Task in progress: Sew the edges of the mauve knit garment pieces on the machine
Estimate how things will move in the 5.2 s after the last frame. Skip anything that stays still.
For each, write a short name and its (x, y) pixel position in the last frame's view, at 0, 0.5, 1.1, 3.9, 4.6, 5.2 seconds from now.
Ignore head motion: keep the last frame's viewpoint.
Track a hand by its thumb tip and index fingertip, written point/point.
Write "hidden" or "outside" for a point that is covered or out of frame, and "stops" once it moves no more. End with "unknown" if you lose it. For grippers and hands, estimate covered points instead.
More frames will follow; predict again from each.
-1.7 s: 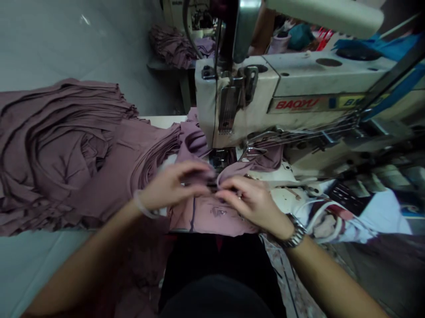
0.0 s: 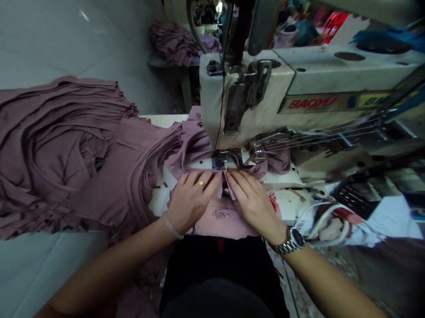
mauve knit garment piece: hidden hidden hidden (204, 151) (205, 149) (219, 176)
left hand: (212, 189)/(219, 175) (213, 187)/(220, 173) (210, 182)/(219, 170) (156, 155)/(152, 156) (161, 153)/(157, 151) (216, 189)/(228, 180)
right hand: (234, 191)/(226, 175) (231, 190)/(223, 174) (225, 186)/(220, 170) (339, 183)/(324, 190) (252, 192)/(242, 179) (246, 189)/(241, 179)

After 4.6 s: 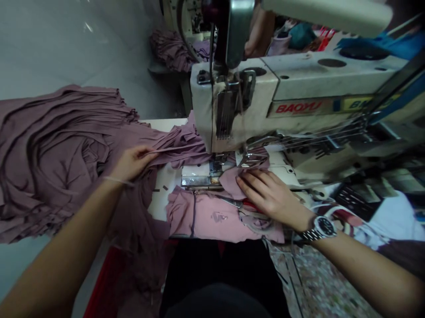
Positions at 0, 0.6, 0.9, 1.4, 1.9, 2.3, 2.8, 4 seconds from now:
mauve knit garment piece: (203, 152) (217, 179) (219, 184) (217, 183) (215, 183) (216, 183) (217, 182) (213, 170)
left hand: (160, 157)/(157, 155) (214, 191)/(226, 182) (210, 196)/(215, 188) (209, 188)/(217, 177) (204, 195)/(211, 189) (209, 191)/(216, 180) (210, 189)/(217, 176) (210, 188)/(216, 182)
right hand: (250, 194)/(240, 181) (244, 191)/(239, 181) (244, 197)/(235, 184) (234, 194)/(225, 177) (229, 193)/(219, 177) (231, 194)/(224, 177) (229, 192)/(221, 175) (223, 191)/(218, 182)

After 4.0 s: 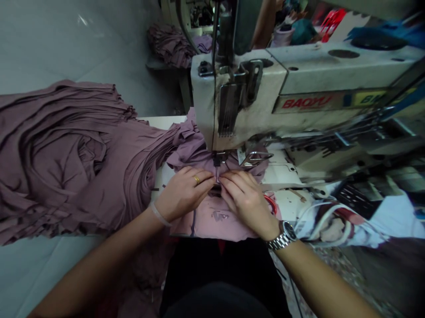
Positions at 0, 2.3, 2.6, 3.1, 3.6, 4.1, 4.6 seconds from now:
mauve knit garment piece: hidden (188, 142) (198, 148) (216, 180) (218, 177) (218, 179) (218, 175)
left hand: (211, 186)/(216, 180) (133, 145)/(127, 148) (150, 147)/(147, 150) (201, 190)/(211, 180) (211, 189)/(218, 175) (211, 191)/(218, 178) (210, 188)/(218, 173)
right hand: (224, 189)/(219, 181) (278, 148)/(273, 150) (309, 187)/(308, 192) (245, 193)/(232, 179) (233, 189)/(226, 173) (228, 193)/(220, 175) (225, 192)/(220, 174)

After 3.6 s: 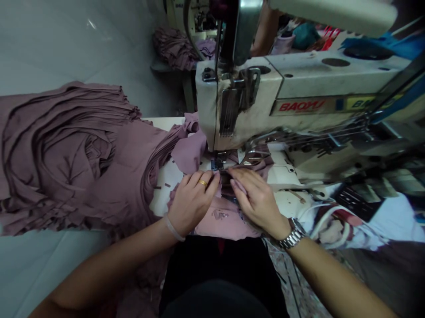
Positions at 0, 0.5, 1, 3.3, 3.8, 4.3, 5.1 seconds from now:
mauve knit garment piece: hidden hidden hidden (168, 136) (184, 132) (202, 151) (214, 177)
left hand: (212, 188)/(219, 174) (212, 190)/(218, 177) (210, 187)/(219, 173) (165, 128)/(162, 125) (172, 131)/(177, 132) (135, 141)/(138, 143) (206, 187)/(214, 177)

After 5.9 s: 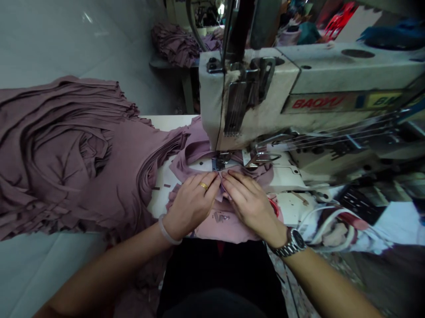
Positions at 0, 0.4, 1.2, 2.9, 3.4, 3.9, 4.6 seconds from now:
mauve knit garment piece: (219, 175) (219, 174) (218, 170) (205, 155) (197, 143) hidden hidden
mauve knit garment piece: hidden hidden hidden hidden (167, 138) (177, 139) (218, 175)
left hand: (213, 193)/(221, 178) (214, 192)/(222, 176) (212, 185)/(221, 171) (206, 165)/(207, 160) (181, 115)/(178, 121) (163, 145)/(160, 150) (210, 189)/(220, 178)
right hand: (230, 195)/(221, 181) (230, 193)/(222, 180) (227, 187)/(221, 172) (236, 180)/(227, 172) unknown

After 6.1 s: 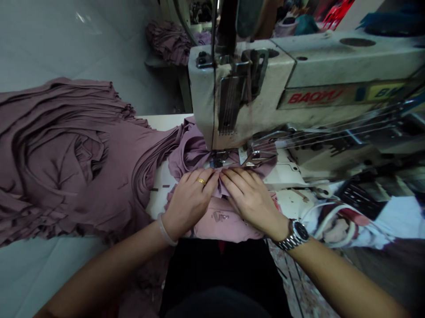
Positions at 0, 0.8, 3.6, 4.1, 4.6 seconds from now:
mauve knit garment piece: (218, 174) (214, 165) (201, 141) hidden hidden
mauve knit garment piece: hidden hidden (171, 155) (176, 151) (179, 150)
left hand: (210, 187)/(219, 172) (213, 187)/(218, 178) (196, 128)/(197, 128) (196, 124)/(200, 131) (143, 161)/(159, 159)

